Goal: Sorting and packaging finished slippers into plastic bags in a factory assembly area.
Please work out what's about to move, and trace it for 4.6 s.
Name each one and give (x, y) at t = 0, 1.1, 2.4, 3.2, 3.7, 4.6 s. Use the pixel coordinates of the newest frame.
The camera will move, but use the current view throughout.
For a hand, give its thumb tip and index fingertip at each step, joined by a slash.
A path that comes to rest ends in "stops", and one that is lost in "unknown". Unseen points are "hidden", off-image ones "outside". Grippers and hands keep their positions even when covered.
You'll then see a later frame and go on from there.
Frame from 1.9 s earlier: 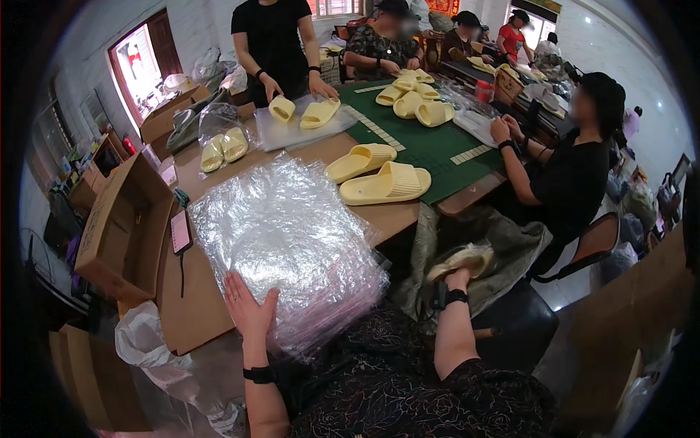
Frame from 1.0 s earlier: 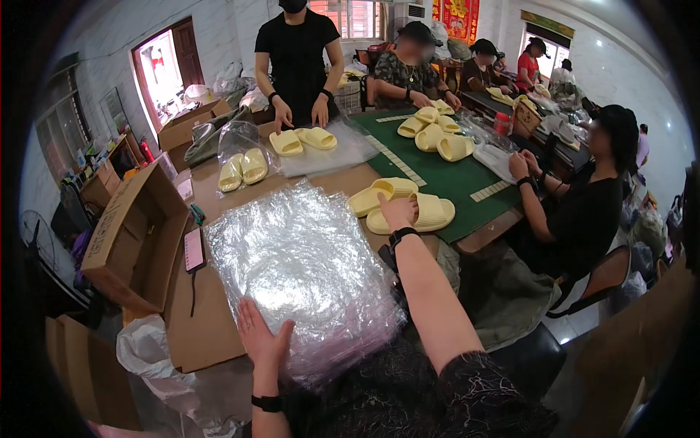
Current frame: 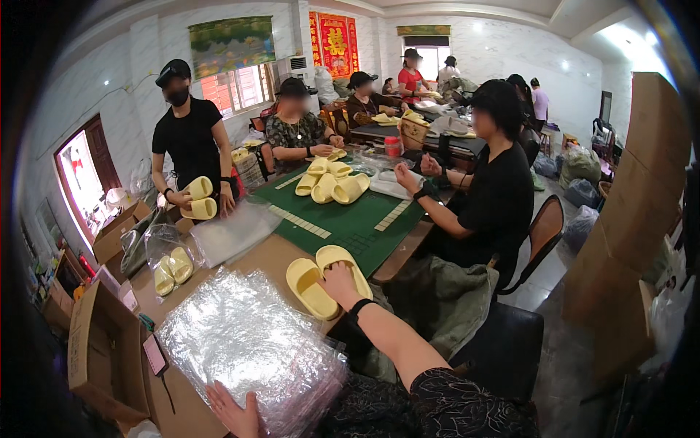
pair of yellow slippers: (328, 283) (328, 282) (298, 335) (332, 334) (338, 330) (263, 363)
clear plastic bag: (249, 348) (249, 348) (249, 348) (249, 348) (245, 358) (248, 363)
left hand: (252, 396)/(214, 384) (252, 396)/(215, 383) (252, 398)/(218, 386) (292, 398)/(259, 367) (256, 377)/(252, 368) (269, 381)/(267, 361)
right hand: (316, 282)/(326, 272) (318, 278)/(326, 278) (292, 337)/(302, 338) (346, 330)/(340, 321) (353, 330)/(347, 323) (276, 365)/(276, 360)

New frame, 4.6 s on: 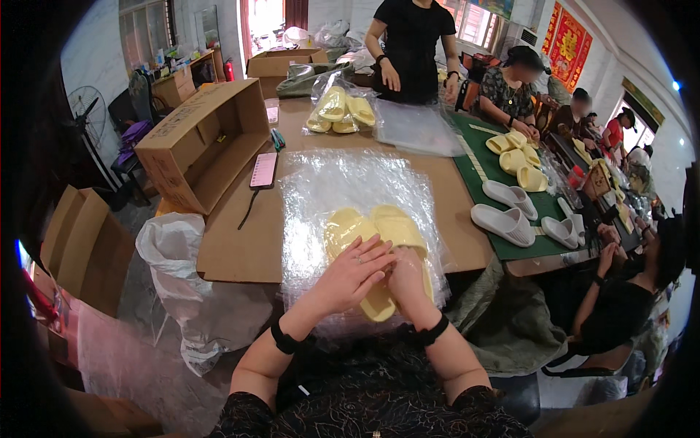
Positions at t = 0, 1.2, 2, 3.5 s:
pair of yellow slippers: (376, 252) (365, 219) stops
left hand: (381, 273)/(395, 256) (314, 307)/(325, 302) (308, 262)/(304, 262) unknown
right hand: (383, 262)/(386, 258) (435, 288)/(428, 277) (423, 253)/(423, 256) unknown

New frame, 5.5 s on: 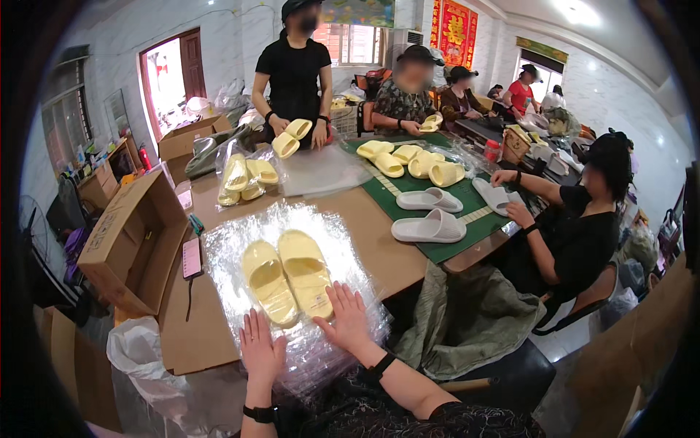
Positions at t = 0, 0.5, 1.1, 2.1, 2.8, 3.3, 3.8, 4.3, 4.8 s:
pair of yellow slippers: (288, 276) (288, 276) (288, 276) (285, 271) (287, 272) (322, 279) (471, 287) hidden hidden
clear plastic bag: (292, 292) (293, 293) (293, 294) (288, 288) (290, 286) (324, 290) (466, 299) hidden hidden
right hand: (316, 318)/(331, 287) (278, 351)/(275, 319) (343, 302)/(351, 279) (279, 271)/(283, 271) (280, 267)/(285, 268) (321, 275)/(328, 278) (466, 295)/(464, 287) (451, 317)/(456, 316) (405, 267)/(405, 261)

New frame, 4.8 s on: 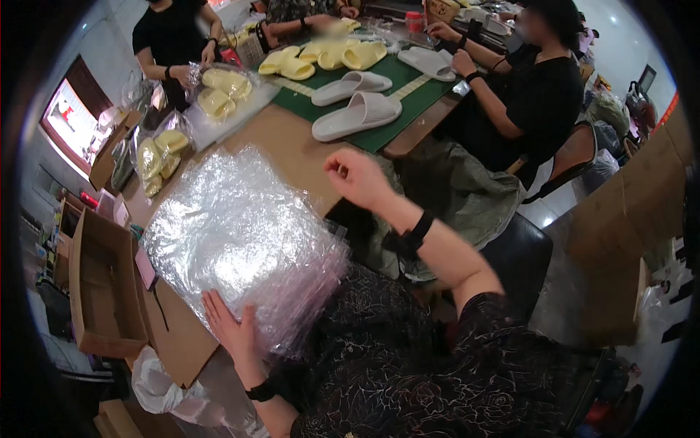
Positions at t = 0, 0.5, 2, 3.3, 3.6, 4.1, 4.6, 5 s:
green woven sack: (451, 203) (451, 203) (451, 203) (443, 204) (434, 203) (434, 228) stops
left hand: (250, 304)/(212, 289) (248, 305)/(211, 289) (254, 302)/(214, 288) (252, 301)/(214, 287) (255, 301)/(216, 287) (253, 301)/(214, 287) (252, 299)/(213, 285) (263, 309)/(226, 282)
right hand: (337, 171)/(335, 165) (447, 245)/(445, 243) (395, 194)/(392, 196) (415, 259)/(413, 262) (407, 224)/(408, 232) (487, 285)/(487, 290) (476, 284)/(505, 271) (478, 192)/(487, 198)

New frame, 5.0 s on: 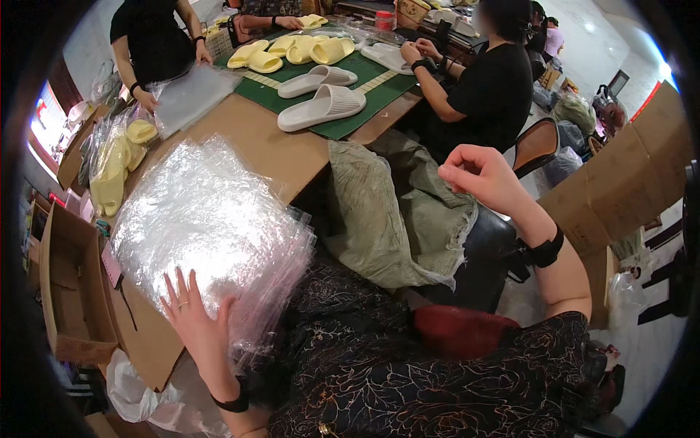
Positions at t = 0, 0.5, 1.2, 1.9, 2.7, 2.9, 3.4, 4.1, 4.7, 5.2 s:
green woven sack: (399, 214) (403, 204) (402, 217) (437, 152) (414, 197) (411, 207) (423, 204) (419, 206) (415, 208) (414, 209)
left hand: (230, 299)/(192, 271) (417, 287)/(441, 267) (414, 301)/(434, 288) (376, 262)/(374, 247) (440, 296)/(459, 270) (426, 310)/(449, 292) (435, 298)/(448, 287) (436, 272)/(448, 246) (430, 274)/(442, 261) (421, 284)/(433, 275)
right hand: (441, 171)/(449, 177) (460, 247)/(457, 239) (461, 210)/(477, 204) (506, 54)/(493, 50) (491, 160)/(490, 160) (482, 191)/(483, 194) (464, 289)/(458, 290) (469, 252)/(453, 246) (456, 267)/(444, 257) (456, 264)/(442, 258)

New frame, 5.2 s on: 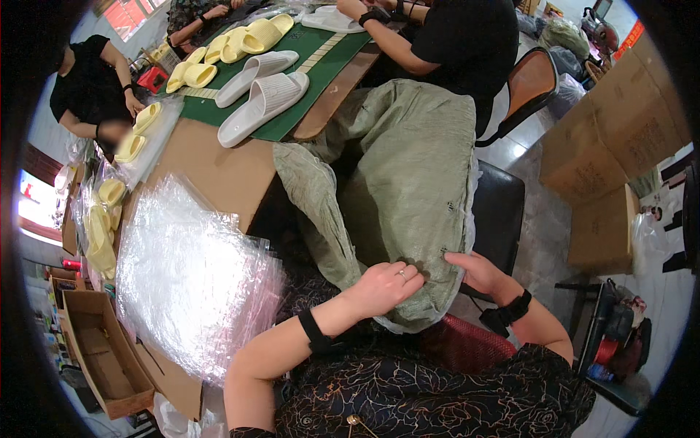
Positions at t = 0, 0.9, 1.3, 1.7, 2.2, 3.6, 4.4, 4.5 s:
green woven sack: (385, 199) (384, 193) (384, 194) (369, 197) (264, 318) stops
pair of light grey slippers: (332, 19) (332, 19) (332, 19) (332, 19) hidden (282, 62) (65, 231) (66, 245)
left hand: (407, 288)/(419, 276) (407, 266)/(411, 262) (384, 275)/(380, 248) (347, 268)/(313, 234) (305, 331)/(281, 287) (209, 320)/(185, 307) stops
right hand: (448, 255)/(431, 248) (433, 268)/(425, 249) (450, 281)/(446, 261) (441, 269)/(452, 245) unknown

